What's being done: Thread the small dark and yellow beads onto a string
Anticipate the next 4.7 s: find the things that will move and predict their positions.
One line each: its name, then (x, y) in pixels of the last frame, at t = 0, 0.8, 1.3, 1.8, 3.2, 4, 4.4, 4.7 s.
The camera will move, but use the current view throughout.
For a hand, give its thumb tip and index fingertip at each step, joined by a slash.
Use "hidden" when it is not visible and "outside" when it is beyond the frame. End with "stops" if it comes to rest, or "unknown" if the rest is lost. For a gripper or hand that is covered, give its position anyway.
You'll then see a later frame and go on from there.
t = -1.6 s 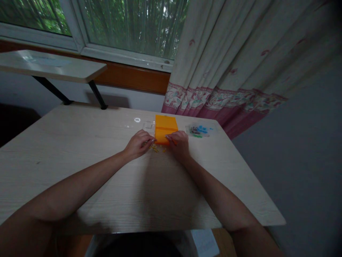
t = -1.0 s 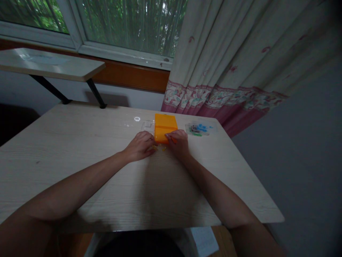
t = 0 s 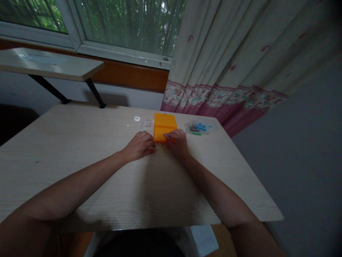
thin red stick tool: (170, 139) (170, 139) (170, 139) (160, 143) hidden hidden hidden hidden
left hand: (155, 151)/(154, 147) (154, 150)/(153, 148) (154, 147)/(153, 147) (153, 143)/(154, 142) (153, 145)/(157, 141) stops
right hand: (165, 135)/(165, 137) (165, 135)/(165, 137) (165, 135)/(165, 137) (159, 148)/(154, 146) (155, 150)/(154, 148) (154, 149)/(152, 147) stops

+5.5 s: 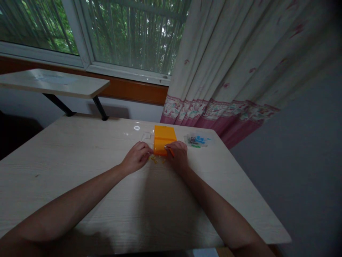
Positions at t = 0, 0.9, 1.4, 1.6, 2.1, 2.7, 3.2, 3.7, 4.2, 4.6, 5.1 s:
thin red stick tool: (170, 151) (171, 151) (171, 152) (171, 151) (170, 152) (170, 152) (159, 158) (164, 155) (169, 153) (173, 151) (172, 151)
left hand: (148, 154)/(153, 153) (153, 162)/(155, 156) (153, 163)/(156, 157) (153, 162)/(156, 157) (153, 162)/(155, 159) (153, 159)/(154, 159) (152, 156)/(153, 156) (155, 161)/(154, 161) (154, 160)/(152, 163) (153, 156)/(149, 162) (153, 157)/(148, 162)
right hand: (167, 148)/(166, 147) (169, 147)/(166, 145) (168, 147)/(166, 146) (168, 148)/(165, 146) (168, 148)/(165, 146) (167, 148)/(165, 146) (156, 163)/(156, 159) (155, 165)/(154, 161) (157, 164)/(156, 164) (170, 147)/(169, 151) (168, 146)/(170, 151)

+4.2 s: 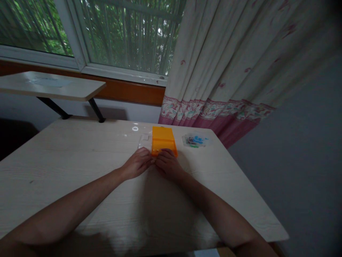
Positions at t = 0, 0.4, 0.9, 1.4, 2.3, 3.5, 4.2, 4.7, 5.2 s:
thin red stick tool: (167, 154) (171, 152) (170, 152) (172, 151) (171, 152) (157, 155) (158, 159) (157, 158) (170, 151)
left hand: (152, 162)/(151, 165) (151, 158)/(147, 163) (151, 158)/(146, 164) (150, 157)/(148, 162) (153, 166)/(153, 165) (150, 158)/(153, 157) (151, 160)/(154, 156) (150, 160)/(155, 156) (149, 158)/(152, 155)
right hand: (155, 165)/(154, 166) (168, 148)/(167, 152) (166, 147)/(168, 152) (169, 146)/(168, 151) (167, 147)/(167, 152) (158, 157)/(157, 154) (155, 162)/(151, 160) (156, 161)/(152, 160) (166, 147)/(164, 146)

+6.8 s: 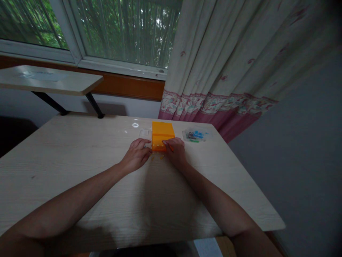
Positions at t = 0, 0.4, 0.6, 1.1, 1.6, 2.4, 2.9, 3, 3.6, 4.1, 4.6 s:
thin red stick tool: (169, 147) (169, 147) (169, 147) (169, 147) (168, 148) (158, 154) (161, 154) (161, 154) (162, 154) (156, 155) (157, 156)
left hand: (148, 154)/(152, 153) (151, 156)/(153, 153) (151, 157)/(154, 153) (151, 157)/(152, 155) (150, 154)/(152, 153) (150, 152)/(151, 152) (150, 167)/(148, 158) (150, 166)/(147, 158) (152, 158)/(150, 157) (150, 148)/(149, 150) (152, 152)/(149, 154)
right hand: (165, 142)/(163, 143) (165, 142)/(163, 143) (165, 143)/(162, 143) (164, 143)/(162, 144) (163, 144)/(161, 145) (155, 156)/(154, 154) (158, 153)/(156, 151) (158, 153)/(156, 151) (158, 152)/(156, 150) (154, 157)/(151, 150) (154, 157)/(152, 155)

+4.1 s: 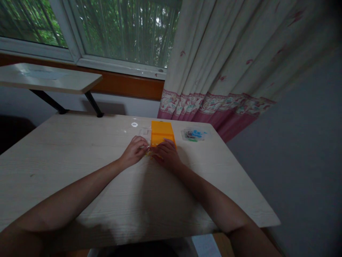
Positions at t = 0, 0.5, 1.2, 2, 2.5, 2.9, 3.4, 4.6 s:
thin red stick tool: (156, 154) (156, 155) (157, 154) (168, 147) stops
left hand: (149, 147)/(148, 149) (151, 151)/(148, 153) (151, 151)/(148, 153) (148, 146)/(147, 149) (148, 146)/(147, 148) (149, 148)/(149, 148) (153, 162)/(158, 152) (153, 164)/(154, 157)
right hand: (153, 156)/(151, 149) (153, 155)/(151, 154) (154, 155)/(152, 154) (162, 145)/(162, 145) (167, 140)/(165, 140) (167, 141)/(165, 141) stops

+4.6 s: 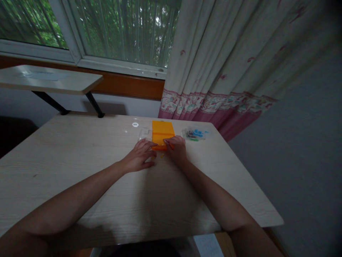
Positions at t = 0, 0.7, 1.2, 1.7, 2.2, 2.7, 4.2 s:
thin red stick tool: (169, 145) (170, 145) (169, 145) (158, 150) (162, 146) (158, 149) (158, 152)
left hand: (154, 164)/(155, 157) (154, 162)/(156, 157) (153, 157)/(153, 156) (150, 149)/(149, 150) (149, 149)/(152, 148) (150, 154)/(153, 152) (151, 152)/(152, 152)
right hand: (165, 141)/(164, 142) (165, 141)/(164, 142) (165, 142)/(163, 142) (156, 154)/(153, 151) (159, 151)/(159, 153) (157, 154)/(155, 152) (155, 155)/(152, 151)

